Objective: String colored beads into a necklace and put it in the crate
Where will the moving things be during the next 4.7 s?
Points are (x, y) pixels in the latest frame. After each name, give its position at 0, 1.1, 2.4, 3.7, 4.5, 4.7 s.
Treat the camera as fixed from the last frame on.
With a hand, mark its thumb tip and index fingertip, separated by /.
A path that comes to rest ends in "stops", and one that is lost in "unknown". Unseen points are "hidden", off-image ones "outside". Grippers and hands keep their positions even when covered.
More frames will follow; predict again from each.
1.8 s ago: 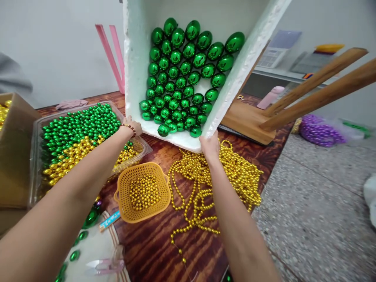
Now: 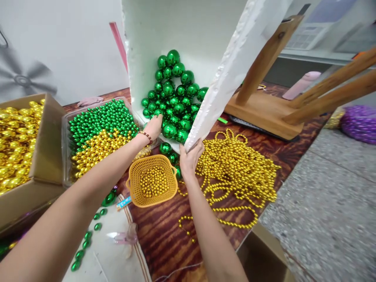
white foam box of green beads: (183, 69) (150, 118) stops
large green bead: hidden hidden hidden (146, 189) (142, 192) (123, 202)
large green bead: (173, 157) (178, 163) (161, 186) stops
left hand: (157, 126)/(162, 121) (173, 153)/(169, 155) (144, 142)/(140, 138) (149, 199)/(143, 182) (146, 202)/(141, 184) (124, 209)/(124, 192)
right hand: (183, 145)/(200, 138) (175, 163)/(180, 159) (172, 167)/(168, 164) unknown

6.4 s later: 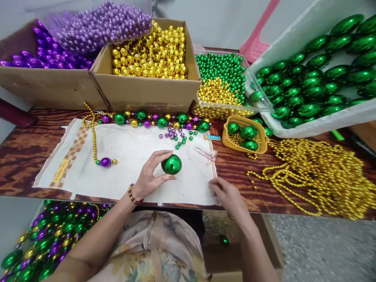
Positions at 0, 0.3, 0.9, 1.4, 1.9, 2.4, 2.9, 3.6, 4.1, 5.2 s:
large green bead: (172, 164) (171, 160) (157, 132) (158, 134) (167, 148) (161, 143) (158, 140) (165, 145) (159, 138) (169, 149)
long threaded needle: (199, 167) (204, 169) (168, 167) (167, 165) (170, 169) (167, 167) (168, 163) (166, 163) (164, 164) (166, 137)
left hand: (174, 178)/(172, 154) (173, 171)/(173, 151) (156, 132)/(154, 121) (157, 135)/(155, 124) (169, 158)/(165, 135) (159, 151)/(158, 133) (156, 143)/(154, 129) (170, 157)/(162, 133) (157, 140)/(153, 127) (175, 155)/(167, 140)
right hand: (211, 184)/(210, 187) (208, 184)/(206, 185) (175, 186)/(172, 190) (172, 182)/(169, 185) (171, 176)/(166, 178) (171, 177)/(165, 178) (171, 173)/(166, 173) (169, 170)/(164, 169) (169, 178)/(164, 178) (173, 166)/(168, 166)

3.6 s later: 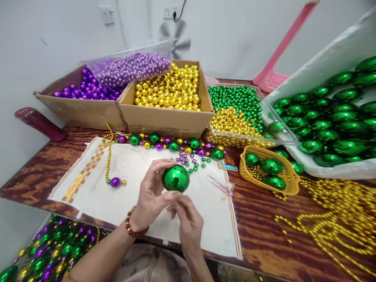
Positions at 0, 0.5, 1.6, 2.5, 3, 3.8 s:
large green bead: (176, 179) (169, 169) (179, 180) (190, 193) (185, 196) (183, 198)
long threaded needle: (175, 194) (173, 194) (177, 165) (188, 180) (181, 183) (179, 184)
left hand: (180, 194)/(174, 167) (168, 172)/(165, 157) (185, 187)/(178, 169) (172, 161)/(175, 160) (172, 160)/(176, 159) (170, 158)/(174, 163)
right hand: (178, 202)/(173, 201) (177, 212)/(172, 212) (182, 199)/(177, 198) (193, 206)/(190, 211) (191, 211)/(190, 219) (190, 212)/(188, 219)

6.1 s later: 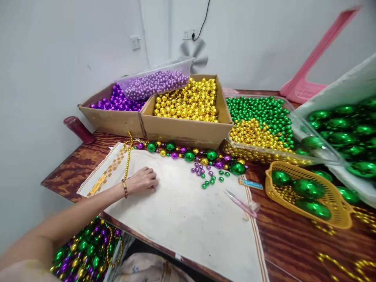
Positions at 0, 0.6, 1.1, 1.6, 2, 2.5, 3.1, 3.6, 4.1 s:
long threaded needle: hidden hidden (228, 197) (211, 208) (208, 209) (198, 210) (194, 207) (198, 209) hidden
medium gold bead: hidden hidden (198, 132) (200, 188) (198, 186) (196, 183) (195, 179) (202, 187) (207, 200)
left hand: (157, 189)/(156, 189) (174, 114)/(176, 111) (198, 134)/(199, 127) (198, 194)/(199, 176) (200, 191)/(198, 180) (196, 184)/(196, 176) (193, 175)/(193, 171) (200, 185)/(199, 179) (208, 200)/(207, 190)

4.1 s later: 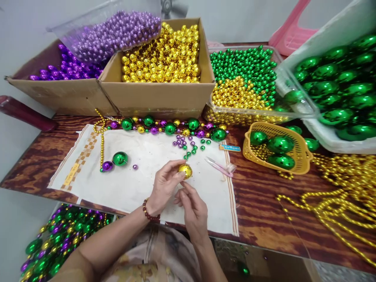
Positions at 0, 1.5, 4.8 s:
long threaded needle: hidden (190, 172) (193, 164)
medium gold bead: (185, 172) (194, 186) (195, 180)
small green bead: hidden (180, 151) (194, 172)
left hand: (185, 172)/(186, 162) (180, 150)/(184, 147) (146, 102)/(150, 93)
right hand: (184, 192)/(179, 182) (200, 201)/(195, 199) (197, 188)/(194, 193)

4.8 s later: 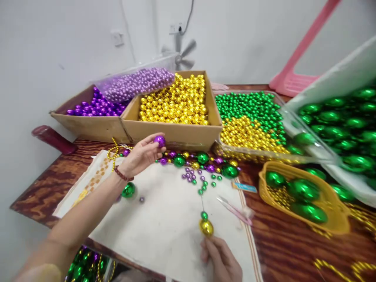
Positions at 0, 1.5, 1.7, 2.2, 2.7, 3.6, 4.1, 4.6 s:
long threaded needle: (203, 205) (195, 208) (194, 207) (197, 207) (197, 209) (190, 208) (196, 209) (194, 211)
medium gold bead: (206, 227) (202, 239) (202, 238) (202, 235) (201, 232) (193, 228) (198, 227) (197, 228)
small green bead: (204, 215) (199, 226) (199, 225) (200, 222) (199, 219) (192, 216) (197, 217) (196, 218)
medium purple bead: (159, 142) (196, 184) (196, 186) (198, 189) (199, 197) (191, 195) (197, 198) (195, 199)
left hand: (160, 143)/(163, 134) (196, 185)/(195, 175) (196, 185)/(196, 175) (198, 189)/(198, 180) (200, 201)/(198, 186) (195, 199)/(192, 186) (195, 202)/(196, 188) (199, 206)/(197, 190)
right hand: (209, 239)/(205, 245) (207, 253)/(202, 259) (207, 252)/(202, 258) (205, 249)/(200, 255) (204, 246)/(199, 250) (199, 242)/(192, 247) (202, 236)/(195, 241) (201, 239)/(194, 244)

